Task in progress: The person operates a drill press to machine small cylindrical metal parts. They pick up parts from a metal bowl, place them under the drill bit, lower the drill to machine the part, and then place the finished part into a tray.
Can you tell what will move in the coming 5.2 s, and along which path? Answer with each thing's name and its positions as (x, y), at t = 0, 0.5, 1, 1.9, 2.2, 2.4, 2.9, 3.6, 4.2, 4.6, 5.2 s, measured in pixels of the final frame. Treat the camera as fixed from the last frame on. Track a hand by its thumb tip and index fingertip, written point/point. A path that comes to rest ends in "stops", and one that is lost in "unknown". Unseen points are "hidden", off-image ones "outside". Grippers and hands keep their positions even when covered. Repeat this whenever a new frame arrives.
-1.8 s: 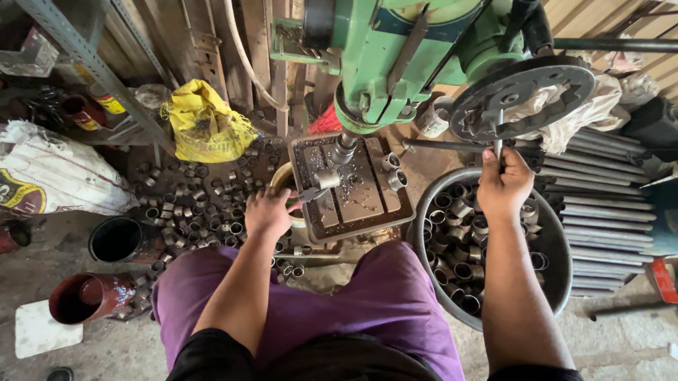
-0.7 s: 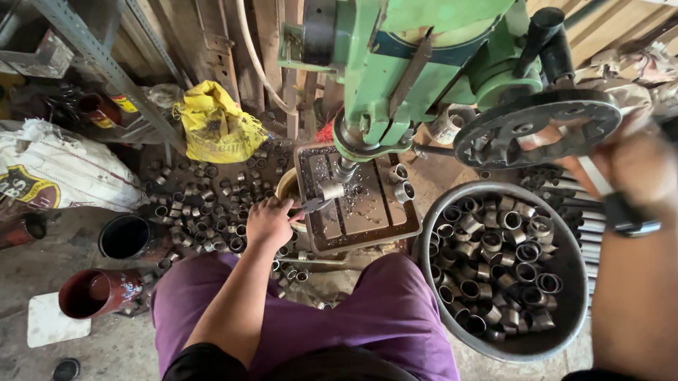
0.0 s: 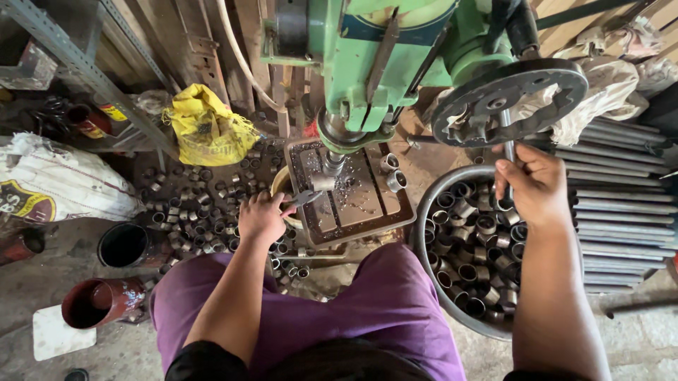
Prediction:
red-handled pliers: (301, 199) (301, 196) (304, 201) (236, 214) (239, 218) (253, 213) (319, 230) (349, 246) (300, 202) stops
short metal sleeve: hidden hidden hidden hidden hidden hidden (416, 215) (380, 242) (322, 185) stops
left hand: (294, 207)/(281, 199) (294, 206)/(282, 198) (295, 207)/(283, 201) (240, 226)/(228, 218) (235, 226)/(219, 216) (252, 226)/(243, 221) (295, 246)/(308, 241) (318, 258)/(326, 247) (292, 209)/(283, 200) stops
right hand: (500, 163)/(494, 156) (482, 152)/(483, 147) (623, 199)/outside (459, 199)/(469, 182) (462, 200)/(468, 185) (462, 198)/(471, 196) (433, 205)/(417, 195) (385, 218)/(361, 212) (637, 169)/(580, 148) (540, 173)/(541, 134) (499, 171)/(493, 165)

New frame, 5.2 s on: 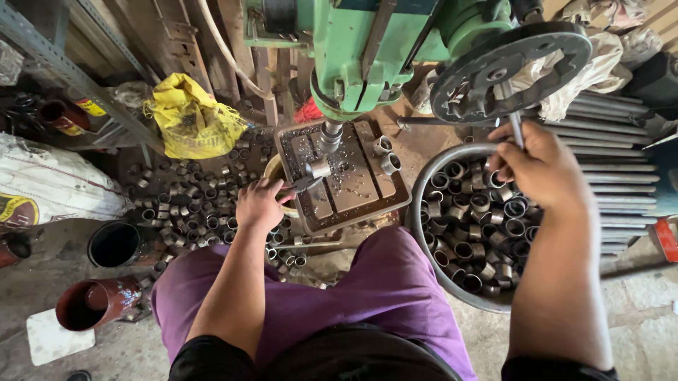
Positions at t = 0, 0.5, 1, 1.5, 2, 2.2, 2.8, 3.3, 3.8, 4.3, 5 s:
drill press feed wheel with levers: (509, 74) (510, 74) (502, 72) (503, 71) (503, 70) (502, 68) (502, 71) (503, 72) (501, 74) (494, 76) (500, 74)
right hand: (498, 146)/(492, 141) (501, 146)/(495, 148) (483, 136)/(482, 136) (483, 134)/(481, 133) (481, 132)/(481, 130) (482, 130)/(480, 128) (478, 129)/(477, 129) (525, 72)/(484, 82) outside (497, 128)/(498, 123) (490, 123)/(495, 121)

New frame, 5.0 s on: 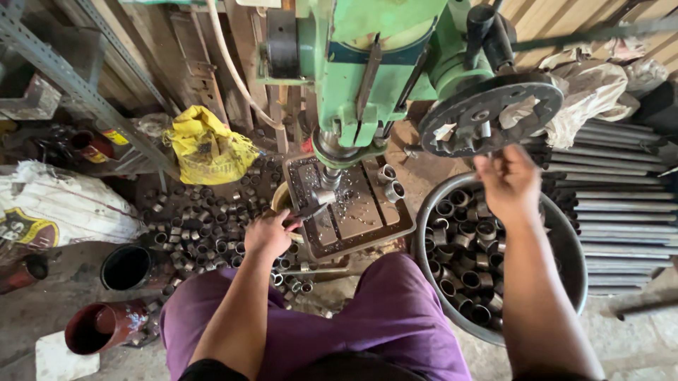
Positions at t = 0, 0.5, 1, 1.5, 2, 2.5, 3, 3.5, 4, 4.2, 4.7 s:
red-handled pliers: (305, 214) (305, 203) (302, 217) (234, 240) (211, 245) (221, 250) (281, 241) (356, 242) (356, 243) (351, 241) (310, 214)
short metal sleeve: hidden hidden hidden hidden (445, 237) (435, 225) (414, 226) (392, 238) (388, 234) (397, 232) (327, 197)
left hand: (296, 224)/(288, 211) (295, 218)/(289, 210) (286, 235)/(282, 217) (243, 248)/(232, 241) (225, 259)/(203, 242) (235, 259)/(217, 252) (275, 261)/(283, 251) (340, 258)/(346, 245) (331, 258)/(339, 254) (321, 248)/(327, 242) (302, 226)/(295, 211)
right hand: (484, 159)/(488, 157) (599, 185)/outside (476, 228)/(479, 221) (436, 236)/(442, 236) (455, 227)/(452, 226) (449, 217)/(435, 220) (432, 215)/(416, 225) (399, 220)/(398, 234) (397, 215)/(395, 230) (412, 214)/(403, 222) (571, 177)/(578, 155)

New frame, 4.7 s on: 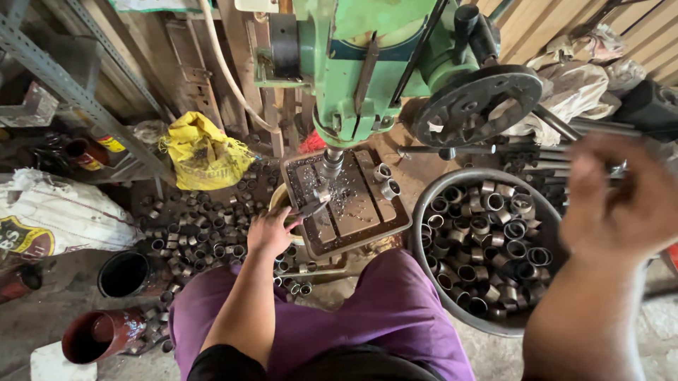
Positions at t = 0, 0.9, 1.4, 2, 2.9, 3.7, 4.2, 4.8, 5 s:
right hand: (558, 162)/(563, 141) (496, 153)/(491, 146) (488, 153)/(483, 152) (477, 154)/(477, 151) (471, 148)/(470, 149) (513, 15)/outside (509, 114)/(502, 101) (487, 152)/(482, 152) (478, 152)/(477, 157)

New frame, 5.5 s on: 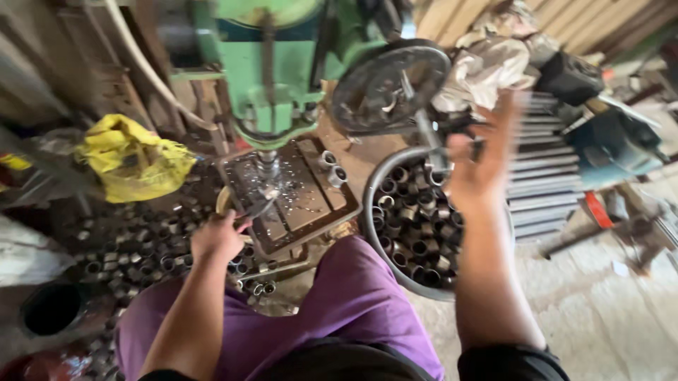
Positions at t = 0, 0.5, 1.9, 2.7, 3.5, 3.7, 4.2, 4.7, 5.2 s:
drill press feed wheel with levers: (390, 86) (390, 86) (390, 86) (390, 86) (379, 96) (396, 93) stops
red-handled pliers: (253, 212) (241, 212) (261, 233) (296, 239) (254, 216) stops
short metal sleeve: hidden hidden (406, 196) (325, 223) (267, 195) stops
left hand: (248, 223)/(234, 218) (228, 230)/(220, 216) (245, 259)/(256, 248) (276, 266)/(283, 254) (249, 224)/(238, 218) stops
right hand: (471, 132)/(525, 99) (476, 198)/(514, 173) (405, 204)/(408, 186) (336, 216)/(330, 210) (472, 123)/(479, 102) (451, 134)/(450, 116) (414, 145)/(411, 137) (405, 134)/(414, 146) (402, 135)/(409, 143)

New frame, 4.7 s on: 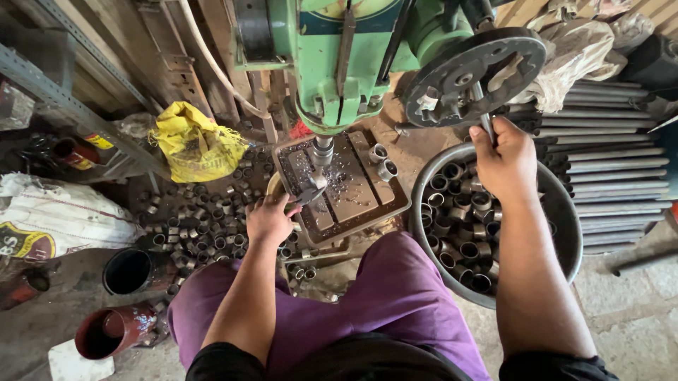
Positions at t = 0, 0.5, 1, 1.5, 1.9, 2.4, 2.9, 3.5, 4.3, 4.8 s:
drill press feed wheel with levers: (474, 78) (477, 80) (483, 81) (484, 81) (486, 83) (486, 82) (489, 87) (489, 89) (486, 82) (479, 78)
right hand: (474, 129)/(484, 143) (471, 130)/(477, 139) (469, 131)/(476, 143) (469, 127)/(469, 140) (478, 125)/(465, 137) (472, 124)/(461, 135) (489, 14)/(496, 2) (500, 128)/(492, 110) (468, 127)/(469, 134) (576, 146)/outside

